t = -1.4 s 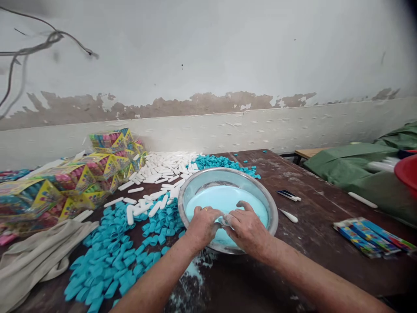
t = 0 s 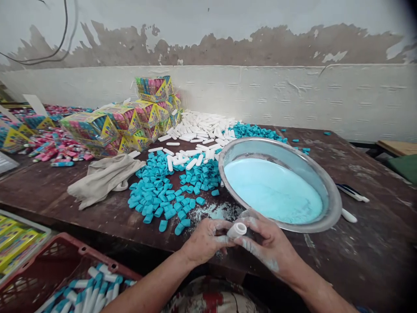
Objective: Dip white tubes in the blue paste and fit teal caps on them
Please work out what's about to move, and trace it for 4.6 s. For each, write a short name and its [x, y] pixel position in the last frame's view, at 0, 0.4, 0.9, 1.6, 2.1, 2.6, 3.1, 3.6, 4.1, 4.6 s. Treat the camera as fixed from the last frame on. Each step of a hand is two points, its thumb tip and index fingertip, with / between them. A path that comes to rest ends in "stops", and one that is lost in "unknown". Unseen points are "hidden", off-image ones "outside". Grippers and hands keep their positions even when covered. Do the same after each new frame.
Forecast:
white plastic tube: [236, 231] [239, 243] [274, 216] [271, 194] [272, 196] [245, 221] [198, 233] [182, 232] [194, 234] [206, 246]
teal cap: hidden hidden hidden hidden hidden hidden hidden hidden [201, 221] [213, 239]
left hand: [240, 243]/[243, 240] [245, 246]/[247, 245] [234, 247]/[236, 238] [220, 239]/[223, 240] [217, 241]/[221, 242] [212, 245]/[216, 243] [202, 233]/[206, 230] [187, 227]/[190, 235] [198, 237]/[196, 245] [215, 255]/[205, 253]
right hand: [239, 238]/[235, 234] [245, 246]/[235, 240] [275, 221]/[266, 213] [286, 196]/[280, 199] [286, 199]/[277, 199] [248, 228]/[243, 218] [208, 235]/[200, 233] [203, 201]/[196, 201] [199, 223]/[204, 217] [210, 243]/[214, 241]

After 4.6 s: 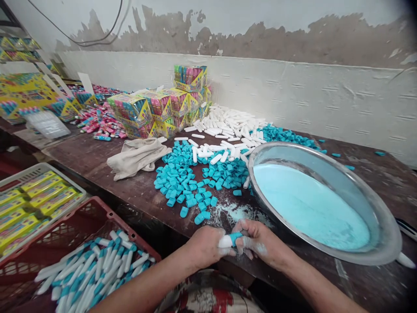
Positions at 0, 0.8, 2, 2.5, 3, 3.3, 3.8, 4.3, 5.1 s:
white plastic tube: [225, 243] [233, 246] hidden hidden hidden hidden hidden hidden hidden
teal cap: [236, 238] [245, 247] hidden hidden hidden hidden hidden hidden hidden
white plastic tube: [195, 154] [195, 154] [195, 154] [200, 161] [255, 225] [295, 205] [276, 193] hidden hidden
left hand: [235, 254]/[223, 249] [228, 248]/[229, 243] [191, 159]/[190, 156] [200, 167]/[201, 162] [242, 231]/[242, 225] [219, 228]/[224, 220] stops
right hand: [235, 242]/[238, 241] [245, 251]/[244, 257] unknown

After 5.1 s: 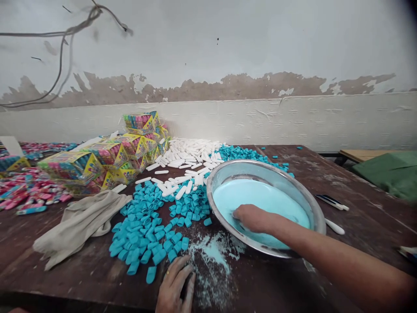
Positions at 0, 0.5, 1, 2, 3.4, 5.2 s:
white plastic tube: hidden [259, 211] [261, 212] [222, 265] [175, 274] [187, 292]
teal cap: hidden hidden hidden hidden [194, 255] [195, 285]
left hand: [191, 277]/[195, 268] [235, 232]/[238, 219] [262, 225]/[262, 221] [220, 267]/[231, 261] [182, 281]/[185, 280] [183, 298]/[185, 292]
right hand: [244, 223]/[243, 227] [261, 216]/[260, 216] [272, 221]/[264, 208] [225, 271]/[222, 270] [194, 256]/[196, 254] [194, 289]/[198, 288]

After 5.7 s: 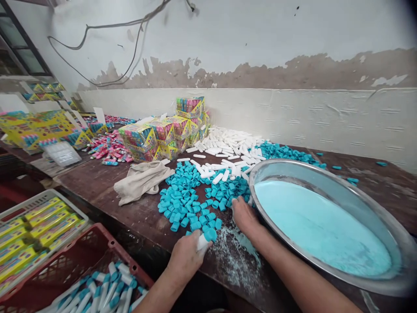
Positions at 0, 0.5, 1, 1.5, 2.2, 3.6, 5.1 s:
white plastic tube: [202, 243] [209, 231] [212, 242] [221, 255] [194, 250] [181, 237] [198, 211]
teal cap: [210, 235] [214, 222] [220, 235] [231, 251] [201, 240] [186, 226] [203, 203]
teal cap: hidden [224, 232] [241, 237] [244, 246] [232, 247] [227, 244] [227, 244]
left hand: [208, 242]/[203, 243] [223, 236]/[221, 235] [225, 247]/[220, 248] [223, 259]/[220, 260] [205, 255]/[197, 260] [189, 235]/[189, 240] [204, 213]/[205, 210]
right hand: [233, 207]/[231, 207] [229, 237]/[221, 231] [239, 239]/[237, 238] [241, 249]/[245, 252] [235, 250]/[236, 253] [210, 235]/[208, 233] [213, 209]/[210, 209]

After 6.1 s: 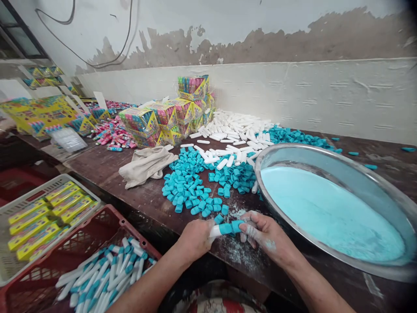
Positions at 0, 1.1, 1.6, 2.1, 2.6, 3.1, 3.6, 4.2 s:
white plastic tube: [214, 231] [212, 229] [218, 215] [206, 209] [218, 222] [201, 216] [207, 216] [218, 223]
teal cap: [225, 229] [221, 222] [227, 210] [212, 200] [226, 216] [207, 209] [212, 208] [227, 218]
teal cap: [238, 226] [244, 246] [233, 241] stops
teal cap: hidden hidden hidden hidden [233, 223] [225, 231] stops
left hand: [214, 236]/[213, 235] [217, 233]/[215, 236] [219, 217]/[222, 218] [214, 208]/[215, 210] [231, 224]/[225, 229] [211, 216]/[208, 220] [220, 217]/[219, 220] [229, 224]/[222, 231]
right hand: [237, 225]/[241, 228] [245, 244]/[246, 250] [244, 195]/[237, 192] unknown

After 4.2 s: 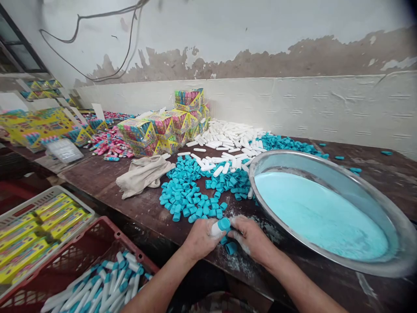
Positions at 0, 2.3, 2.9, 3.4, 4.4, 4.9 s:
white plastic tube: hidden [212, 170] [283, 227] [281, 218] [280, 207] hidden
left hand: [226, 230]/[219, 238] [213, 171]/[212, 172] [234, 233]/[232, 224] [212, 236]/[212, 226] stops

